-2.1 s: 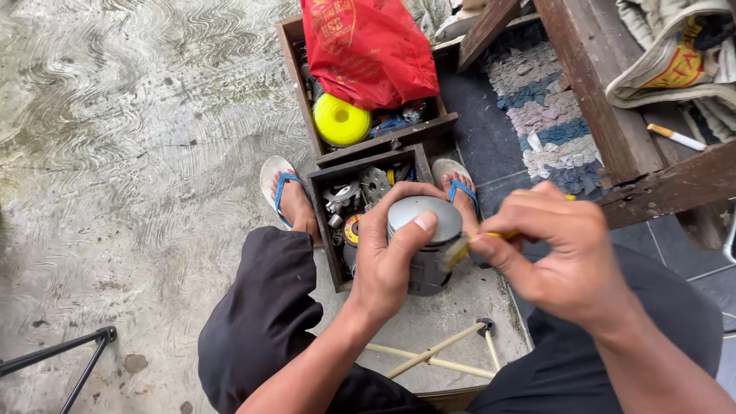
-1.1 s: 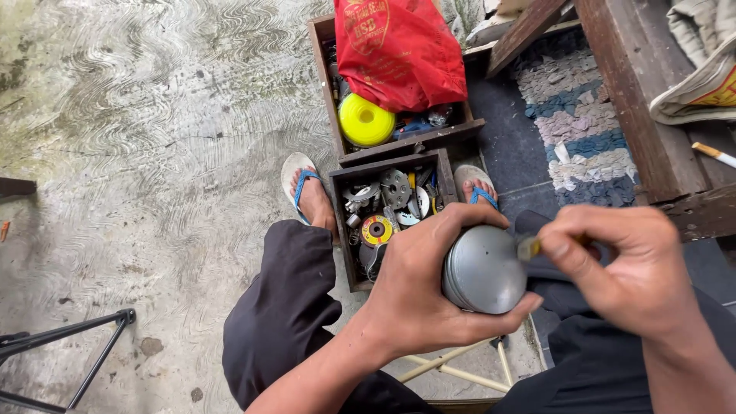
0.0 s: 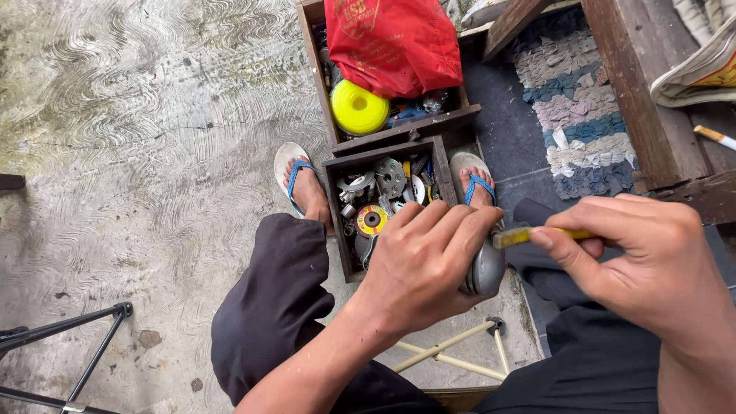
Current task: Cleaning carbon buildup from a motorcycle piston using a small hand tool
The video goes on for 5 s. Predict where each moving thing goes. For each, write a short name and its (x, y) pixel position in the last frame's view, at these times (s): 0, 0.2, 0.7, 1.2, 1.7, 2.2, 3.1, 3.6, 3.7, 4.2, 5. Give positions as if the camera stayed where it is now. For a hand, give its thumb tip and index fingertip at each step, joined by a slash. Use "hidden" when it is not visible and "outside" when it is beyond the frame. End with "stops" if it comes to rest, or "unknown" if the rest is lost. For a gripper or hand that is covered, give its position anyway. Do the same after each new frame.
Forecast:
gray metal piston: (485, 269) (488, 268) (480, 251) (473, 257) (456, 256) (452, 252) (425, 211) (422, 221) (432, 222) (442, 209) (449, 225)
small yellow-handled wire brush: (558, 233) (544, 278) (556, 261) (575, 242) (549, 267) (546, 263) (619, 185) (527, 244) (518, 261) (551, 226) (550, 240)
left hand: (500, 259)/(496, 216) (481, 263)/(496, 224) (509, 278)/(494, 210) (521, 285)/(512, 234) (473, 220)/(493, 219) (466, 214)/(488, 213) (467, 181)/(445, 170) (442, 185)/(447, 174) (464, 200)/(462, 183) (486, 189)/(464, 172) (466, 192)/(469, 182)
right hand: (532, 244)/(545, 257) (516, 290)/(534, 290) (527, 272)/(543, 279) (550, 241)/(558, 261) (519, 275)/(537, 279) (521, 263)/(536, 272) (606, 175)/(594, 180) (500, 240)/(506, 245) (489, 261)/(492, 256) (508, 229)/(520, 227) (515, 238)/(521, 244)

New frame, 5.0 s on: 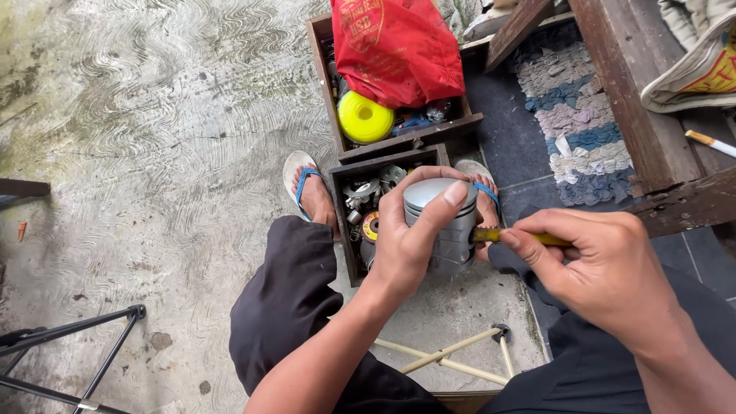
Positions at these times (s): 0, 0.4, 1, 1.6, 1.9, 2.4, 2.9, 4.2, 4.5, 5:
gray metal piston: (443, 223) (461, 235) (378, 198) (433, 221) (438, 220) (454, 202) (456, 222) (469, 211) (465, 204) (464, 205)
small yellow-handled wire brush: (541, 238) (509, 276) (528, 281) (540, 246) (536, 255) (560, 215) (561, 218) (545, 242) (566, 219) (556, 226)
left hand: (458, 191)/(463, 183) (507, 265)/(481, 201) (399, 189)/(403, 153) (453, 206)/(469, 186) (464, 213)/(468, 188) (481, 170)/(473, 165) (457, 168)/(486, 180) (499, 251)/(475, 176) (491, 230)/(468, 169) (488, 234)/(461, 168)
right hand: (507, 237)/(514, 243) (499, 259)/(522, 289) (529, 272)/(545, 324) (513, 243)/(520, 264) (506, 255)/(507, 262) (528, 199)/(544, 212) (532, 207)/(534, 191) (516, 240)/(519, 231) (534, 214)/(542, 210) (520, 221)/(527, 217)

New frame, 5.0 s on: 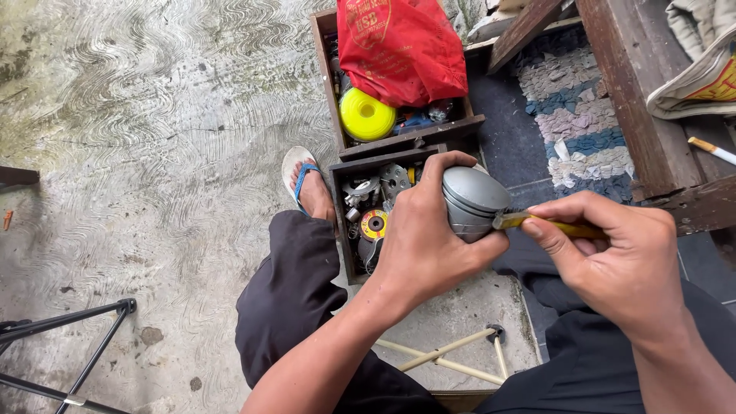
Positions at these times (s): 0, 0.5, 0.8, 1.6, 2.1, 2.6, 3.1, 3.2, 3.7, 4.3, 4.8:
gray metal piston: (474, 204) (466, 202) (465, 200) (483, 232) (487, 236) (491, 245) (481, 231) (476, 229) (453, 229) (421, 236) (441, 237)
small yellow-handled wire brush: (563, 228) (558, 226) (565, 221) (568, 236) (559, 251) (550, 277) (558, 240) (552, 231) (529, 219) (497, 248) (529, 228)
left hand: (498, 233)/(472, 167) (506, 228)/(478, 158) (507, 227)/(474, 163) (515, 264)/(498, 199) (497, 271)/(504, 209) (517, 275)/(508, 215) (497, 257)/(498, 193) (514, 249)/(492, 193) (484, 246)/(464, 187) (449, 259)/(432, 204) (471, 249)/(455, 204)
right hand: (528, 222)/(534, 218) (530, 215)/(529, 221) (534, 212)/(532, 196) (541, 233)/(542, 235) (531, 257)/(541, 263) (521, 285)/(570, 303) (531, 235)/(540, 256) (525, 227)/(548, 257) (503, 224)/(499, 198) (469, 261)/(460, 241) (504, 234)/(498, 211)

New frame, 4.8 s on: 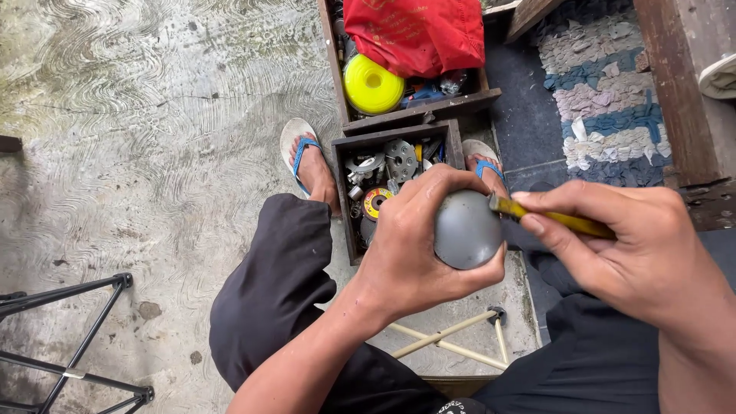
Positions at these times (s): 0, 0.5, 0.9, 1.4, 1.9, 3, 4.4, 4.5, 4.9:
gray metal piston: (466, 230) (482, 235) (485, 238) (489, 245) (492, 245) (490, 242) (502, 232) (496, 235) (505, 252)
small yellow-handled wire brush: (561, 220) (577, 235) (583, 241) (580, 253) (572, 261) (571, 247) (558, 231) (545, 241) (572, 226)
left hand: (500, 244)/(485, 194) (516, 251)/(503, 199) (519, 256)/(507, 202) (516, 267)/(509, 209) (514, 273)/(510, 210) (516, 261)/(510, 207) (526, 270)/(508, 191) (512, 271)/(497, 195) (509, 267)/(509, 189)
right hand: (532, 225)/(527, 200) (547, 243)/(539, 215) (550, 252)/(539, 228) (550, 267)/(533, 243) (545, 273)/(530, 248) (539, 259)/(528, 230) (499, 274)/(520, 198) (488, 285)/(512, 216) (542, 224)/(539, 212)

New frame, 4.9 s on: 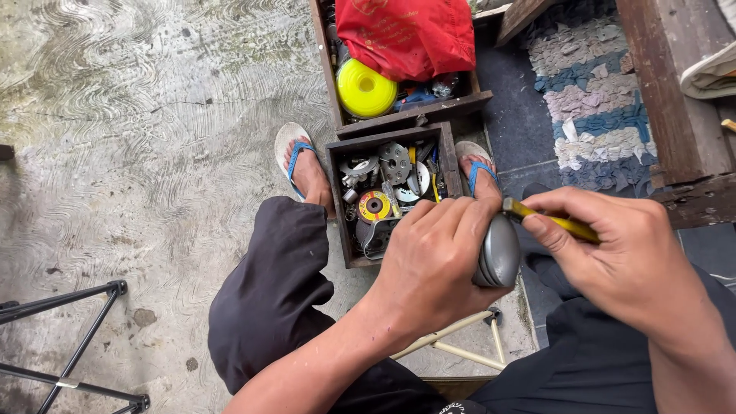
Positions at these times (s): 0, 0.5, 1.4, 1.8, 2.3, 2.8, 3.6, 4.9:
gray metal piston: (496, 251) (494, 250) (497, 258) (496, 256) (481, 231) (478, 250) (474, 252) (463, 242)
small yellow-handled wire brush: (561, 224) (554, 256) (579, 251) (578, 261) (575, 239) (561, 264) (584, 250) (576, 252)
left hand: (500, 265)/(498, 188) (497, 258)/(489, 218) (499, 270)/(502, 220) (512, 269)/(500, 222) (507, 260)/(492, 199) (473, 196)/(504, 219) (493, 230)/(504, 223) (496, 230)/(490, 226)
right hand: (532, 223)/(529, 210) (528, 259)/(514, 225) (531, 264)/(544, 252) (523, 279)/(531, 267) (532, 249)/(538, 231) (522, 276)/(532, 256) (545, 257)/(551, 235) (540, 263)/(551, 235)

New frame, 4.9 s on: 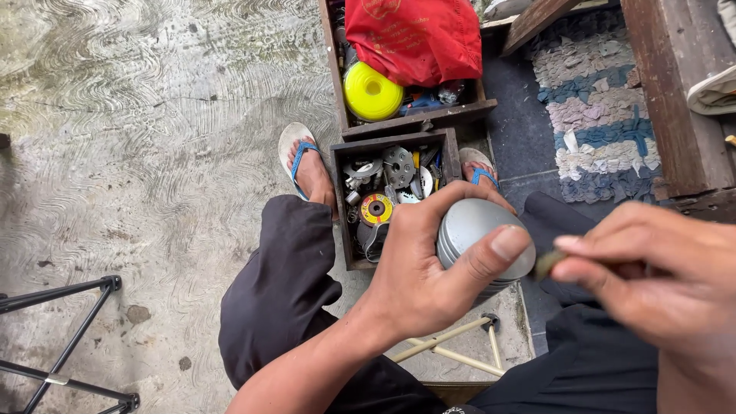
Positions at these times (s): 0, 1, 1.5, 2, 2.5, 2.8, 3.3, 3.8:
gray metal piston: (484, 246) (493, 250) (501, 258) (507, 266) (508, 276) (510, 276) (506, 269) (508, 279)
small yellow-handled wire brush: (589, 260) (575, 276) (578, 279) (583, 290) (591, 288) (591, 290) (563, 304) (586, 293)
left hand: (521, 235)/(510, 231) (537, 245)/(513, 236) (543, 253)/(521, 245) (545, 259)/(527, 250) (552, 286)/(523, 255) (549, 278)/(526, 258) (545, 272)/(519, 246) (538, 270)/(524, 248)
right hand: (552, 270)/(564, 242) (539, 285)/(554, 263) (551, 299)/(565, 268) (545, 310)/(568, 286) (557, 313)/(580, 280) (557, 313)/(582, 284) (533, 325)/(560, 303) (552, 319)/(573, 292)

